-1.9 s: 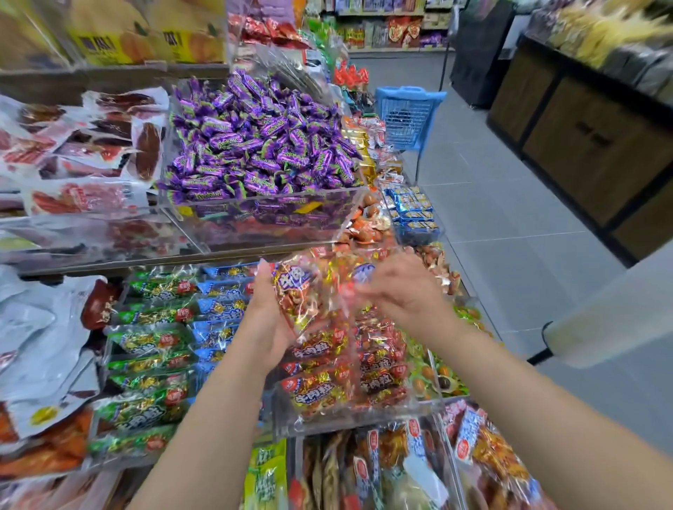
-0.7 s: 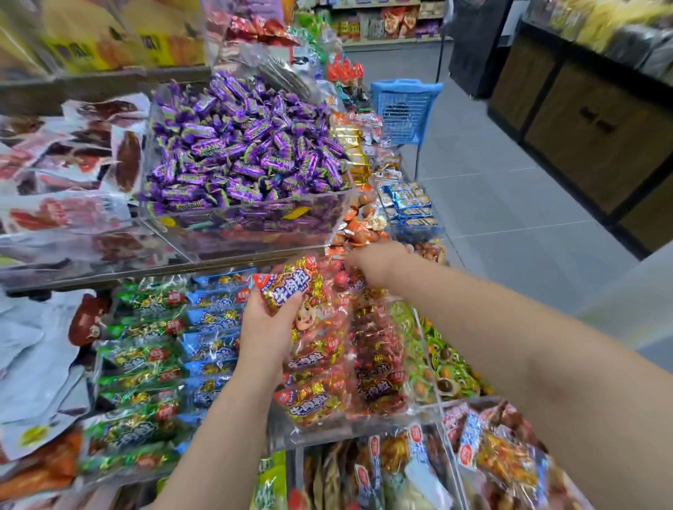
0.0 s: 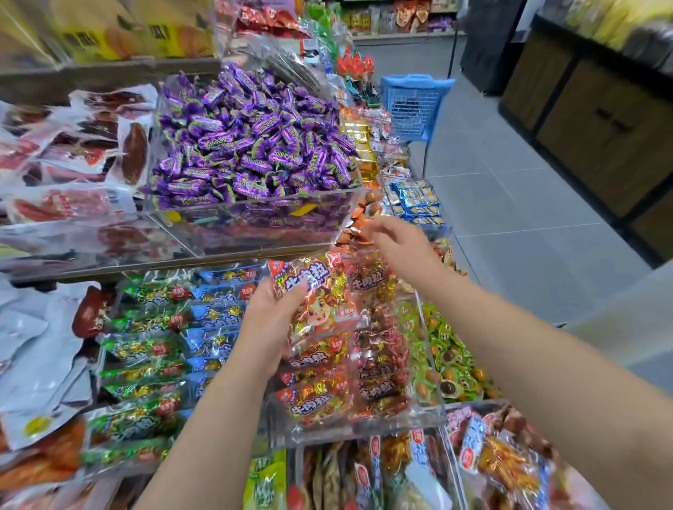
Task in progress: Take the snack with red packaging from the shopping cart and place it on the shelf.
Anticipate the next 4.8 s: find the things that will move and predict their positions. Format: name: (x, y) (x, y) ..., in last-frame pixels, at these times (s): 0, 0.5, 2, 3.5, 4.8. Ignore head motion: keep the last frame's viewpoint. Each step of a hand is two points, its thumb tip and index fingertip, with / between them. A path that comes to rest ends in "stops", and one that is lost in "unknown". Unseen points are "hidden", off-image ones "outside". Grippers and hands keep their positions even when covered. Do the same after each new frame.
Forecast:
red snack packet: (313, 294) (386, 271) (388, 308) hidden hidden
left hand: (313, 273)/(291, 270) (366, 306)/(330, 258) (378, 339)/(387, 339) outside outside
right hand: (366, 236)/(355, 225) (390, 267)/(390, 247) (413, 352)/(401, 346) outside outside

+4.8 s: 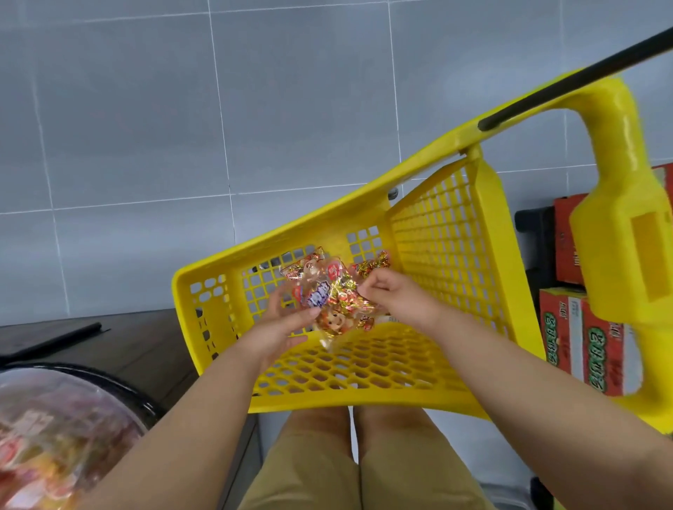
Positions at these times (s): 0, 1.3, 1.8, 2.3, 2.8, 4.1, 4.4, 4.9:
red snack packet: (372, 267) (372, 267) (372, 267) (372, 267) (364, 280) (304, 286) (313, 294) (236, 380)
red snack packet: (305, 269) (305, 269) (305, 269) (305, 269) (305, 269) (300, 292) hidden hidden
red snack packet: (388, 298) (388, 298) (378, 307) (308, 299) (292, 329) (274, 341) (266, 337) (149, 478)
red snack packet: (334, 301) (273, 299) (264, 307) (264, 306) (263, 304) (246, 322) hidden hidden
left hand: (320, 310)/(298, 283) (294, 298)/(285, 289) (292, 312)/(279, 303) (268, 279)/(296, 282) (284, 312)/(274, 308) (269, 327)/(253, 317) (263, 336)/(251, 322) outside/(106, 501)
right hand: (356, 292)/(363, 294) (302, 308)/(316, 313) (382, 305)/(382, 290) (313, 291)/(323, 293) (370, 289)/(367, 256) (295, 287)/(312, 263) (302, 295)/(310, 275) (206, 404)/(224, 309)

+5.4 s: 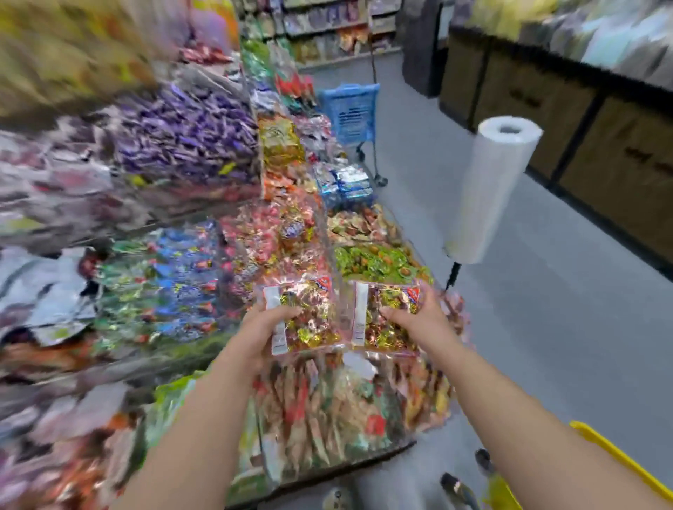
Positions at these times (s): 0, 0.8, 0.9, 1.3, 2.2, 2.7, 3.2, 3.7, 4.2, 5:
red snack packet: (386, 315) (260, 244) (263, 241) (257, 220) (325, 225) (282, 210) (277, 201) (298, 236) (295, 236) hidden
red snack packet: hidden hidden hidden hidden (222, 200) (212, 197) (212, 197) (212, 197) (212, 197) (249, 204)
red snack packet: (303, 313) (218, 254) (222, 252) (214, 222) stops
left hand: (302, 314)/(292, 302) (189, 232)/(197, 233) (194, 227)/(195, 228) (235, 199)/(232, 206) (218, 223)/(232, 203) (244, 214)/(239, 215) (263, 198)/(261, 200) (249, 227)/(239, 212) (236, 226)/(222, 213) (262, 218)/(241, 185)
right hand: (378, 306)/(412, 277) (253, 233)/(293, 219) (255, 231)/(294, 219) (249, 214)/(270, 199) (325, 206)/(352, 189) (284, 194)/(287, 200) (291, 186)/(298, 197) (299, 227)/(279, 216) (304, 235)/(282, 209) (272, 211)/(277, 177)

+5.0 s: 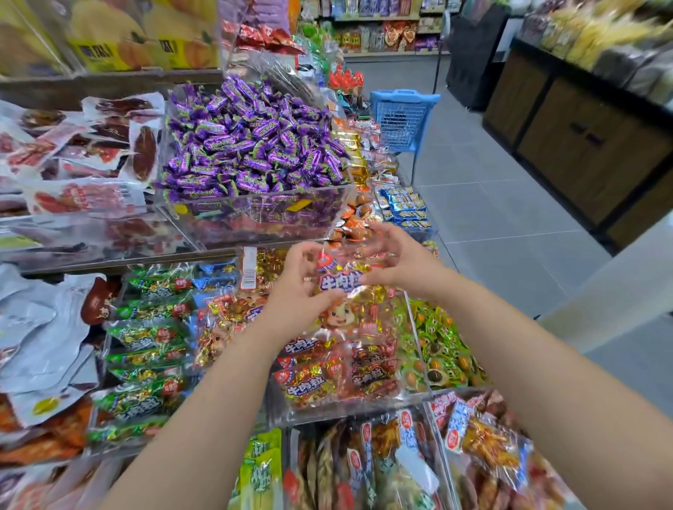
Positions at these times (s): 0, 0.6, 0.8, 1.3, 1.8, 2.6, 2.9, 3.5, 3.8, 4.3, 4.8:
red snack packet: (345, 291) (363, 307) (358, 304) (359, 304) hidden hidden hidden hidden hidden hidden hidden
red snack packet: (268, 269) (268, 269) (276, 269) (303, 262) (355, 290) (363, 312) (372, 310) (357, 315) hidden hidden hidden
red snack packet: (237, 313) (237, 313) (237, 313) (237, 313) (245, 310) (257, 305) (267, 299) (296, 304) (307, 289) (358, 287) (375, 345)
red snack packet: (216, 339) (216, 339) (216, 339) (216, 339) (216, 339) (216, 339) (216, 339) (216, 339) (216, 339) (238, 333) (250, 293)
left hand: (342, 290)/(328, 250) (308, 279)/(276, 262) (285, 274)/(265, 257) (292, 260)/(284, 243) (283, 272)/(283, 270) (270, 295)/(232, 264) (268, 277)/(242, 256) (272, 297)/(263, 253) (293, 287)/(253, 255) (249, 317)/(182, 316) (258, 299)/(211, 280)
right hand: (355, 281)/(362, 229) (370, 297)/(356, 279) (365, 299)/(358, 275) (348, 318)/(350, 255) (365, 271)/(373, 276) (379, 309)/(381, 299) (391, 318)/(397, 259) (357, 330)/(351, 278) (343, 281)/(342, 282) (361, 299)/(373, 286) (378, 345)/(372, 323)

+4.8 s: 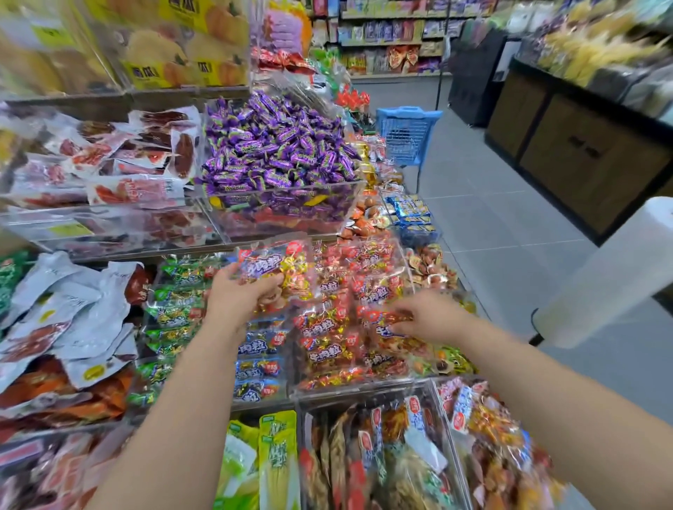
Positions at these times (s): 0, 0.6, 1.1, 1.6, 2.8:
red snack packet: (276, 271) (306, 289) (332, 294) (395, 324) (377, 338)
left hand: (281, 278)/(239, 265) (313, 301)/(273, 280) (330, 302)/(301, 280) (396, 372)/(363, 302) (363, 347)/(339, 292)
right hand: (387, 324)/(382, 306) (384, 343)/(372, 302) (375, 336)/(365, 280) (399, 316)/(400, 305) (370, 340)/(379, 310)

